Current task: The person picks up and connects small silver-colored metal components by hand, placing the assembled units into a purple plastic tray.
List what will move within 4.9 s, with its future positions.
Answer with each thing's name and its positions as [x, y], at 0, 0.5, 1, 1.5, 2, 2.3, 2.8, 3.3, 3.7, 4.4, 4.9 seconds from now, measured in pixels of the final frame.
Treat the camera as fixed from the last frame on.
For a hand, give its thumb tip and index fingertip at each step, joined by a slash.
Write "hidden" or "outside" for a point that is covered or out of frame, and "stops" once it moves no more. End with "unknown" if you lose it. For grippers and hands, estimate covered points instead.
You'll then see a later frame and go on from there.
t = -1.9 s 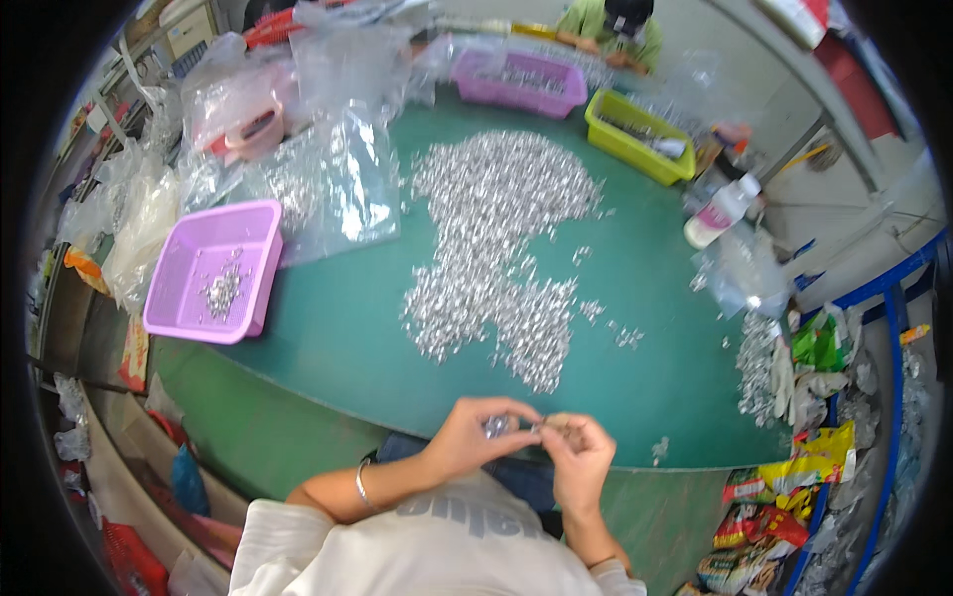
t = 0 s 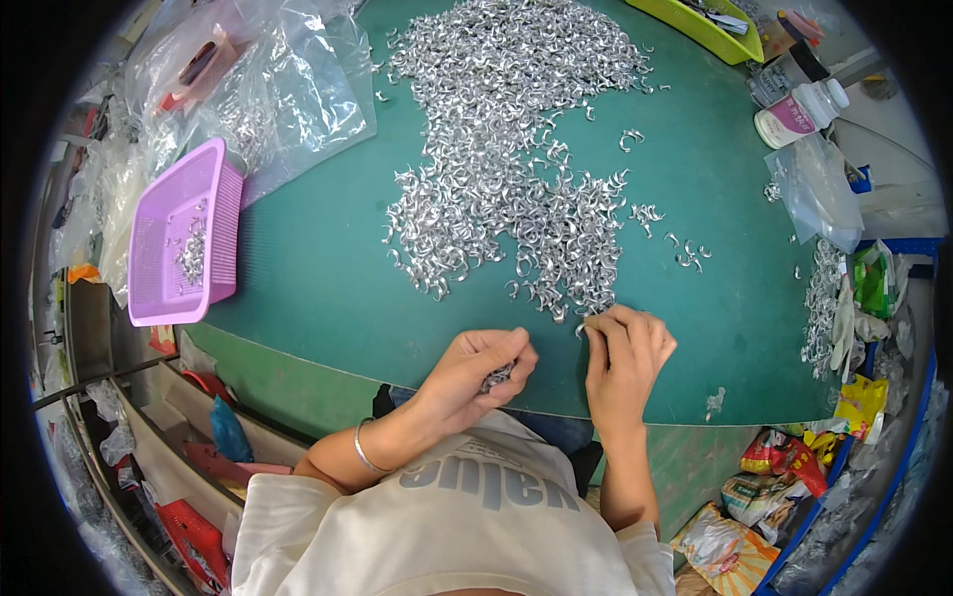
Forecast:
handful of small silver metal parts: [497, 375] [503, 372] [350, 323] [175, 282] [522, 366] [524, 374] [516, 383] [519, 398] [535, 383] [542, 376] [539, 387]
curved silver metal piece: [582, 326] [568, 368] [414, 301] hidden hidden hidden hidden hidden hidden hidden hidden
curved silver metal piece: hidden hidden hidden hidden [577, 359] [589, 381] [586, 389] [580, 385] hidden hidden hidden
curved silver metal piece: hidden [643, 320] [643, 320] [643, 320] [643, 320] [643, 320] [643, 320] [643, 320] [642, 316] [604, 386] [602, 393]
left hand: [516, 333]/[530, 362] [550, 377]/[556, 363] [400, 307]/[402, 299] [177, 249]/[171, 241] [565, 367]/[572, 351] [571, 383]/[578, 373] [565, 390]/[574, 382] [563, 371]/[570, 394] [560, 353]/[564, 382] [586, 383]/[596, 375] [582, 393]/[593, 384]
right hand: [595, 329]/[597, 319] [570, 379]/[581, 364] [633, 342]/[636, 336] [590, 324]/[590, 314] [579, 365]/[587, 352] [579, 391]/[594, 371] [576, 395]/[599, 378] [585, 390]/[594, 375] [643, 333]/[654, 323] [599, 396]/[614, 377] [598, 394]/[612, 385]

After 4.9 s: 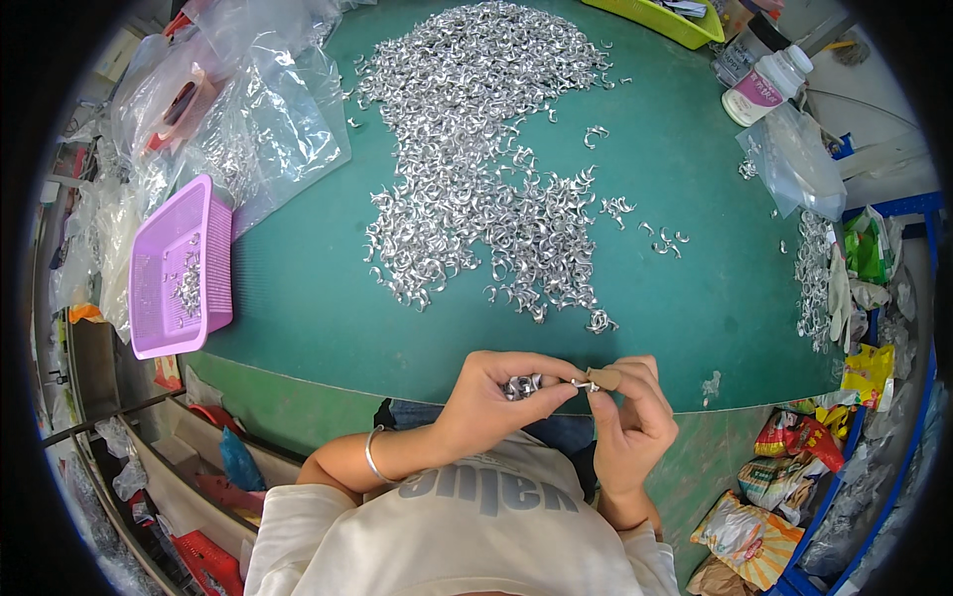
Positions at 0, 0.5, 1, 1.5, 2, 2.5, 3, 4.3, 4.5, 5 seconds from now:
handful of small silver metal parts: [523, 386] [516, 395] [523, 397] [517, 412] [524, 390] [518, 375] [524, 355] [524, 379] [517, 387] [517, 384]
curved silver metal piece: hidden hidden hidden hidden hidden [626, 319] [586, 350] [578, 384] [579, 387] [578, 398]
left hand: [566, 388]/[576, 378] [567, 399]/[575, 385] [566, 403]/[570, 400] [561, 387]/[574, 413] [545, 370]/[555, 381] [552, 343]/[568, 356] [565, 357]/[568, 352] [565, 383]/[573, 376] [563, 388]/[576, 375] [565, 391]/[577, 382]
right hand: [582, 388]/[596, 377] [583, 399]/[592, 381] [580, 404]/[592, 390] [580, 393]/[585, 387] [621, 336]/[633, 313] [623, 330]/[636, 322] [594, 357]/[601, 344] [577, 392]/[588, 374] [572, 400]/[589, 381] [570, 402]/[585, 391]

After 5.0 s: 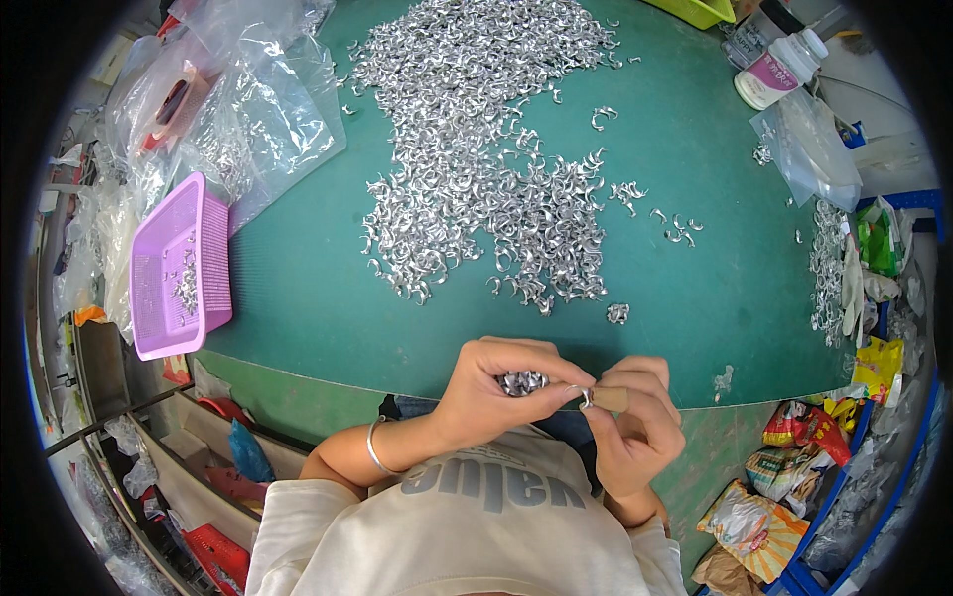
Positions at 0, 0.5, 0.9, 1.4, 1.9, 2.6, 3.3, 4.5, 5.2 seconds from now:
handful of small silver metal parts: [521, 383] [520, 386] [520, 390] [523, 385] [518, 390] [524, 374] [512, 360] [526, 370] [524, 366]
curved silver metal piece: hidden hidden hidden hidden hidden hidden [616, 301] [587, 372] [586, 382]
left hand: [572, 390]/[585, 382] [570, 391]/[586, 380] [570, 399]/[579, 384] [570, 402]/[575, 392] [570, 403]/[569, 395] [539, 346]/[556, 368] [541, 331]/[552, 353] [573, 380]/[581, 366] [566, 378]/[578, 381]
right hand: [577, 401]/[592, 391] [578, 401]/[591, 392] [580, 401]/[597, 382] [578, 398]/[594, 383] [582, 395]/[591, 375] [605, 329]/[619, 301] [640, 318]/[652, 299] [580, 382]/[592, 364] [581, 384]/[595, 368]

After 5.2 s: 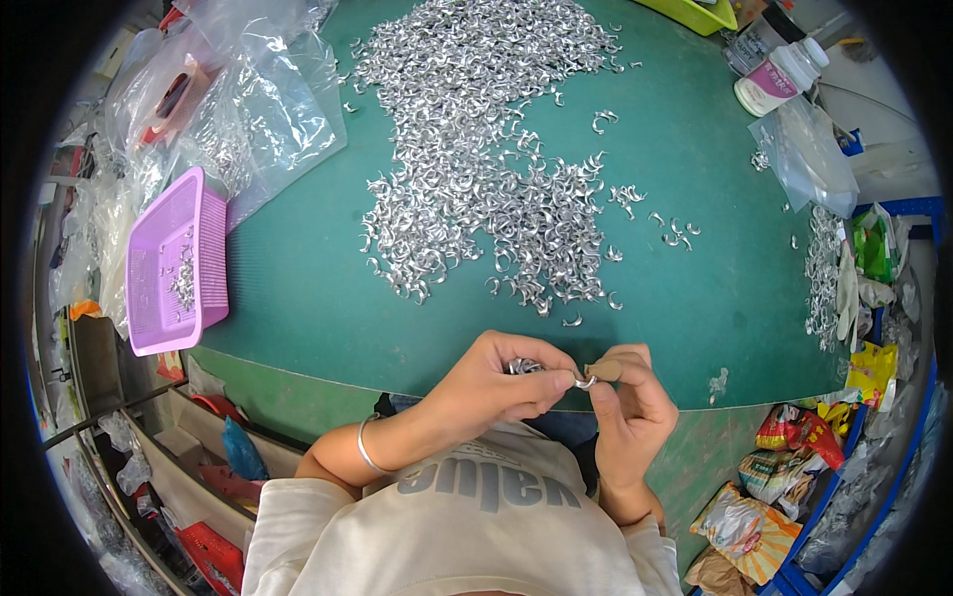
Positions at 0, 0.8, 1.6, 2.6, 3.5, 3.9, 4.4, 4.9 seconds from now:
curved silver metal piece: [615, 304] [598, 336] [581, 381] hidden hidden hidden hidden hidden
curved silver metal piece: [572, 322] [572, 322] [572, 322] [583, 314] [577, 382] [560, 373] hidden hidden
curved silver metal piece: hidden hidden hidden hidden hidden hidden [603, 301] [632, 311]
left hand: [564, 378]/[576, 381] [563, 347]/[574, 343] [569, 375]/[572, 376] [532, 332]/[546, 350] [563, 383]/[565, 375] [549, 349]/[556, 377] [542, 335]/[554, 360] [554, 344]/[562, 345]
right hand: [579, 385]/[593, 369] [600, 349]/[610, 337] [580, 385]/[576, 369] [575, 332]/[583, 321] [587, 370]/[577, 372] [573, 372]/[576, 371] [606, 308]/[616, 293] [636, 318]/[645, 309]

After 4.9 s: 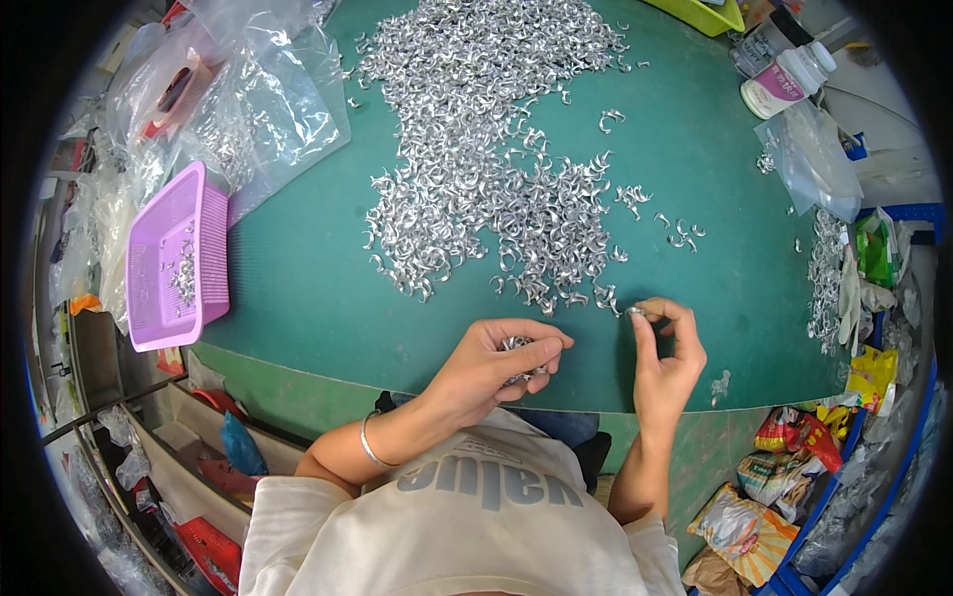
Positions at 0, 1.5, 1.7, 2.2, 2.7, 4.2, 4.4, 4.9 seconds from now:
handful of small silver metal parts: [520, 358] [532, 342] [533, 343] [524, 338] [521, 360] [496, 348] [506, 374] [506, 381]
curved silver metal piece: [636, 311] [595, 339] [593, 338] [584, 335] [595, 357] hidden hidden hidden
curved silver metal piece: hidden hidden hidden hidden hidden [599, 322] [585, 342] [556, 357]
left hand: [558, 344]/[565, 345] [576, 342]/[583, 329] [577, 340]/[582, 331] [567, 330]/[570, 338] [571, 365]/[577, 349] [508, 298]/[540, 321] [523, 317]/[555, 354] [542, 363]/[570, 367]
right hand: [640, 319]/[649, 309] [617, 340]/[631, 309] [605, 343]/[621, 314] [608, 332]/[617, 317] [590, 364]/[592, 347] [610, 324]/[618, 310] [563, 349]/[569, 325] [554, 369]/[562, 350]

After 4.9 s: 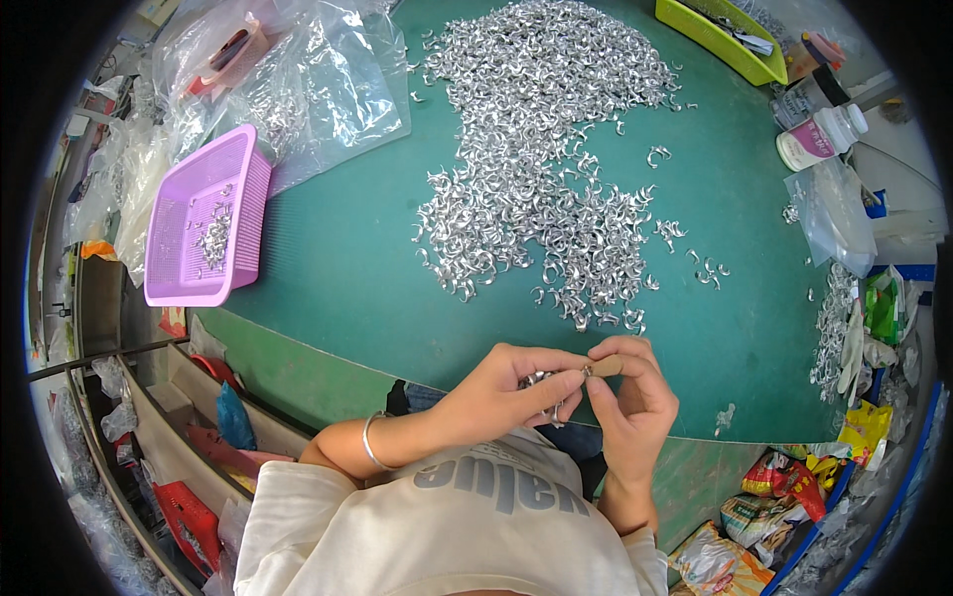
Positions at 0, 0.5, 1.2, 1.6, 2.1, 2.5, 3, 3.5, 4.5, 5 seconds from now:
handful of small silver metal parts: [539, 386] [538, 393] [536, 396] [527, 396] [533, 394] [532, 383] [524, 357] [446, 280] [235, 266] hidden
curved silver metal piece: [588, 370] [578, 388] [579, 396] [586, 396] [583, 400] [592, 393] [666, 334] hidden hidden hidden
left hand: [577, 373]/[599, 380] [581, 402]/[595, 402] [573, 406]/[580, 393] [566, 394]/[592, 383] [568, 397]/[593, 381] [577, 402]/[591, 386] [569, 363]/[575, 355] [487, 270]/[496, 269] [229, 230]/[244, 223] [470, 49]/[473, 56]
right hand: [583, 381]/[594, 364] [579, 392]/[587, 370] [582, 396]/[592, 381] [588, 398]/[603, 396] [592, 403]/[605, 395] [598, 402]/[598, 388] [675, 340]/[679, 330] outside [641, 349]/[637, 336] [608, 353]/[607, 343]

